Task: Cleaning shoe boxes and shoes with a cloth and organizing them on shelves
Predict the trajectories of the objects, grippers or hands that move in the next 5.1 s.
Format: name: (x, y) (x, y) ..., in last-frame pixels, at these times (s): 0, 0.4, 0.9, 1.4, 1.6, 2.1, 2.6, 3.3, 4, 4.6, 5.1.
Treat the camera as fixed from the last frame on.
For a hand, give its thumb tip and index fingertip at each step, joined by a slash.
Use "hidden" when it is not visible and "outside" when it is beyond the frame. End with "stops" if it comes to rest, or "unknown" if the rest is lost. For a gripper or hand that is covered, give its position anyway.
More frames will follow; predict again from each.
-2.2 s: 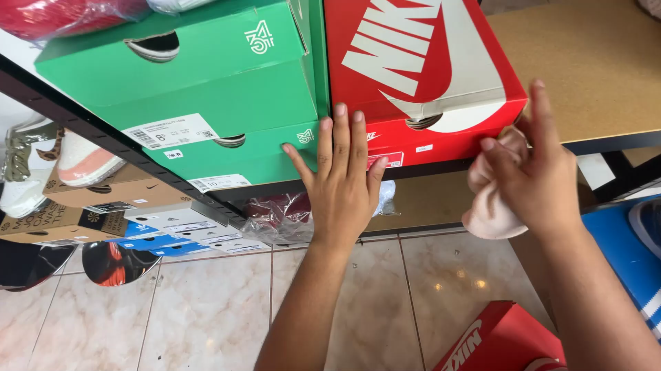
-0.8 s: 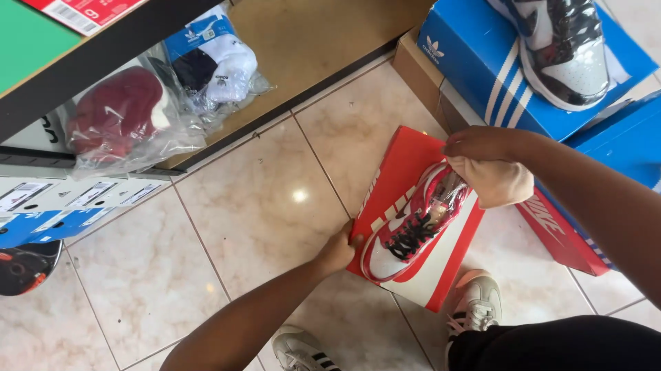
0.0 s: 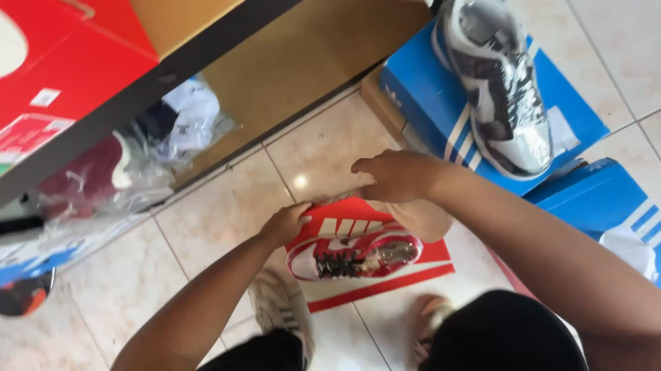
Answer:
pale pink cleaning cloth: (421, 217) (599, 54) (581, 104) (496, 87) (478, 104) (459, 161) (459, 54) (517, 190) (445, 139) (591, 126) (517, 170)
black and white sneaker in plastic wrap: (498, 85) (498, 85) (497, 107) (438, 136) (436, 139) (499, 211) (479, 135) (425, 149) (503, 40) (454, 37) (423, 60)
red Nike shoe box: (367, 253) (407, 264) stops
left hand: (309, 217)/(311, 205) (432, 76)/(427, 25) (446, 138)/(438, 74) (423, 165)/(396, 119) (419, 165)/(388, 123) (425, 214)/(416, 141) (371, 157)/(368, 102) (333, 166)/(346, 93) (413, 156)/(357, 70) (305, 124)/(287, 40) (264, 121)/(236, 7)
right hand: (361, 191)/(357, 176) outside (542, 143)/(577, 74) (464, 175)/(463, 136) (444, 160)/(445, 115) (428, 181)/(414, 89) (396, 166)/(405, 99) (501, 193)/(457, 125) (447, 135)/(415, 106) (523, 46)/(469, 40) (628, 35)/(572, 80)

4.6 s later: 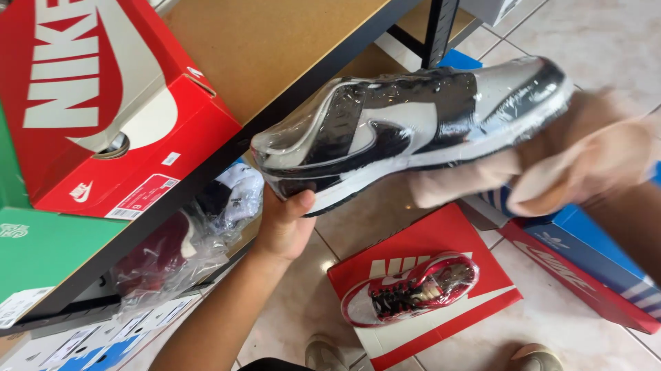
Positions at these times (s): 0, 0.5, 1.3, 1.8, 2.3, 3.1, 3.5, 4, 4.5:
pale pink cleaning cloth: (547, 165) (509, 208) (287, 187) (257, 188) (256, 181) (420, 160) (450, 200) (437, 166) (468, 148)
black and white sneaker in plastic wrap: (413, 129) (389, 148) (72, 80) (107, 76) (40, 60) (154, 108) stops
red and white sneaker in plastic wrap: (411, 291) (411, 291) (411, 291) (411, 291) (411, 291) (411, 291) (433, 253) (423, 243) (433, 226)
left hand: (324, 197)/(305, 145) (297, 199)/(273, 133) (201, 169)/(93, 97) (191, 152)/(144, 113) (160, 139)/(114, 114) (351, 195)/(349, 181) (414, 287)/(414, 236) (407, 233)/(415, 213) (407, 230)/(413, 196)
right hand: (475, 117)/(435, 116) (560, 94)/(528, 131) (255, 153)/(252, 93) (244, 164)/(248, 99) (246, 170)/(231, 115) (426, 194)/(441, 159) (451, 205)/(453, 180) (447, 227)/(427, 195) (460, 199)/(463, 156)

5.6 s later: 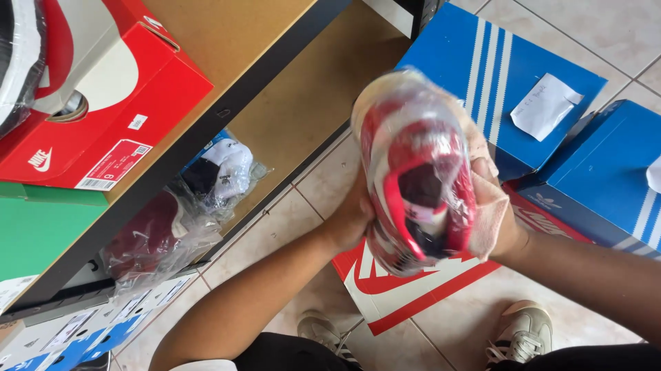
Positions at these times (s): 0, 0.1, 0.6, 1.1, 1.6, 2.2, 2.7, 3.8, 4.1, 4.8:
pale pink cleaning cloth: (483, 191) (484, 182) (406, 53) (379, 80) (365, 157) (420, 115) (418, 30) (369, 210) (407, 109) (408, 217)
red and white sneaker in plastic wrap: (415, 175) (413, 187) (422, 186) (420, 255) (378, 126) (364, 164) (403, 191) (398, 161) (404, 206) (420, 160)
left hand: (366, 199)/(397, 160) (366, 202)/(410, 175) (393, 207)/(413, 175) (382, 183)/(412, 181) (351, 162)/(371, 165) (314, 144)/(378, 126) (337, 163)/(402, 156) (385, 161)/(379, 163) (358, 150)/(408, 161) (358, 151)/(397, 160)
right hand: (431, 201)/(437, 151) (415, 197)/(419, 139) (448, 129)/(410, 105) (392, 148)/(365, 147) (394, 219)/(363, 194) (428, 224)/(412, 190) (466, 168)/(456, 73) (402, 248)/(382, 221) (405, 186)/(396, 150) (433, 237)/(420, 232)

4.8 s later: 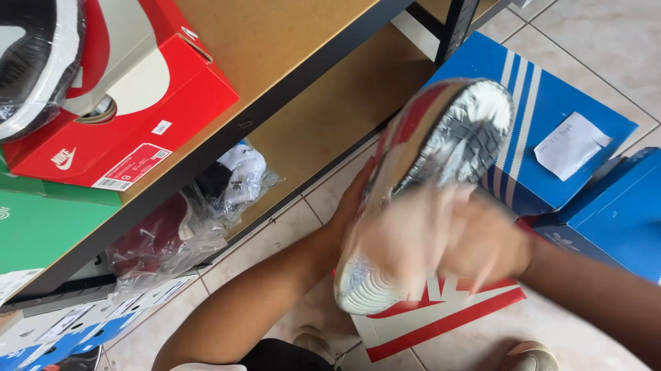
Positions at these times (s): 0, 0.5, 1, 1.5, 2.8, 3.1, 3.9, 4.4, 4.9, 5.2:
pale pink cleaning cloth: (413, 237) (438, 240) (591, 129) (447, 214) (376, 226) (335, 229) (341, 268) (417, 220) (355, 238) (395, 198)
red and white sneaker in plastic wrap: (423, 180) (428, 184) (509, 97) (468, 128) stops
red Nike shoe box: (434, 307) (434, 307) (434, 307) (434, 307) (349, 243) (358, 245) (348, 236) (331, 238) (351, 226) (354, 218)
left hand: (365, 170)/(403, 181) (380, 169)/(400, 170) (519, 124)/(496, 65) (387, 197)/(392, 173) (307, 244)/(292, 230) (303, 243)/(295, 235) (283, 242)/(280, 237) (280, 241)/(279, 238) (278, 239)/(277, 238) (289, 248)/(285, 248)
right hand: (437, 258)/(425, 253) (458, 255)/(441, 242) (635, 124)/(636, 90) (477, 254)/(453, 241) (353, 203)/(360, 199) (333, 228)/(332, 223) (341, 278)/(328, 265) (395, 191)/(397, 179) (356, 257)/(351, 228) (391, 221)/(381, 207)

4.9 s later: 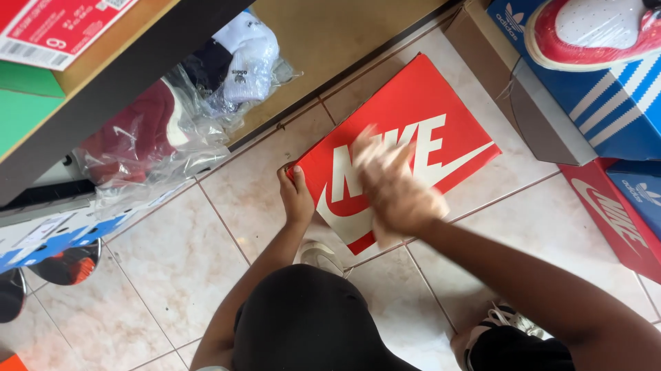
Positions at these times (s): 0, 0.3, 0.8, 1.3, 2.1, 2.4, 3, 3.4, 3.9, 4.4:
pale pink cleaning cloth: (387, 175) (444, 132) (425, 200) (410, 224) (315, 162) (354, 76) (340, 93) (377, 71) (326, 151) (319, 200)
red Nike shoe box: (393, 160) (394, 150) (404, 148) (398, 138) (388, 128) (373, 138) (395, 125) (382, 109) (372, 107) (373, 118)
left hand: (297, 167)/(295, 165) (309, 177)/(304, 178) (346, 152)/(332, 136) (345, 152)/(328, 133) (288, 145)/(278, 82) (266, 140)/(254, 87) (261, 133)/(260, 89) (255, 122)/(251, 83) (256, 127)/(253, 91) (260, 132)/(251, 95)
right hand: (385, 197)/(385, 163) (433, 160)/(424, 141) (441, 173)/(450, 165) (426, 187)/(424, 187) (300, 184)/(298, 140) (348, 107)/(344, 80) (325, 77)/(324, 33) (382, 112)/(367, 88) (338, 178)/(309, 157) (333, 214)/(314, 205)

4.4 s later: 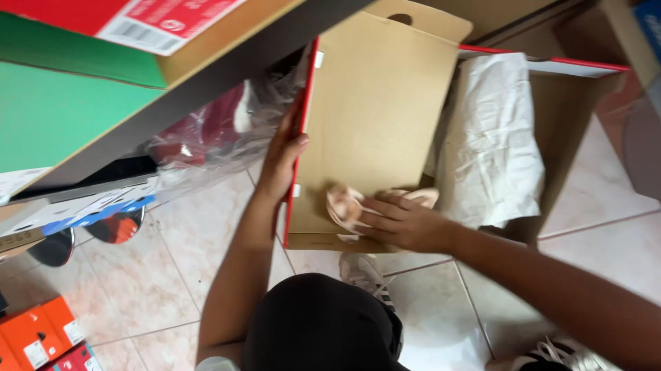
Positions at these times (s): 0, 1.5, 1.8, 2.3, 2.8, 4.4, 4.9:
pale pink cleaning cloth: (362, 209) (551, 240) (641, 265) (538, 263) (607, 308) hidden outside
red Nike shoe box: (439, 139) (448, 180) (454, 183) (447, 189) (470, 204) hidden hidden
left hand: (309, 137)/(302, 94) (406, 202)/(386, 186) (403, 207)/(400, 185) (404, 210)/(404, 193) (398, 225)/(392, 194) unknown
right hand: (374, 226)/(355, 213) (509, 203)/(521, 183) (578, 242)/(585, 234) (491, 224)/(490, 210) (540, 240)/(544, 229) unknown

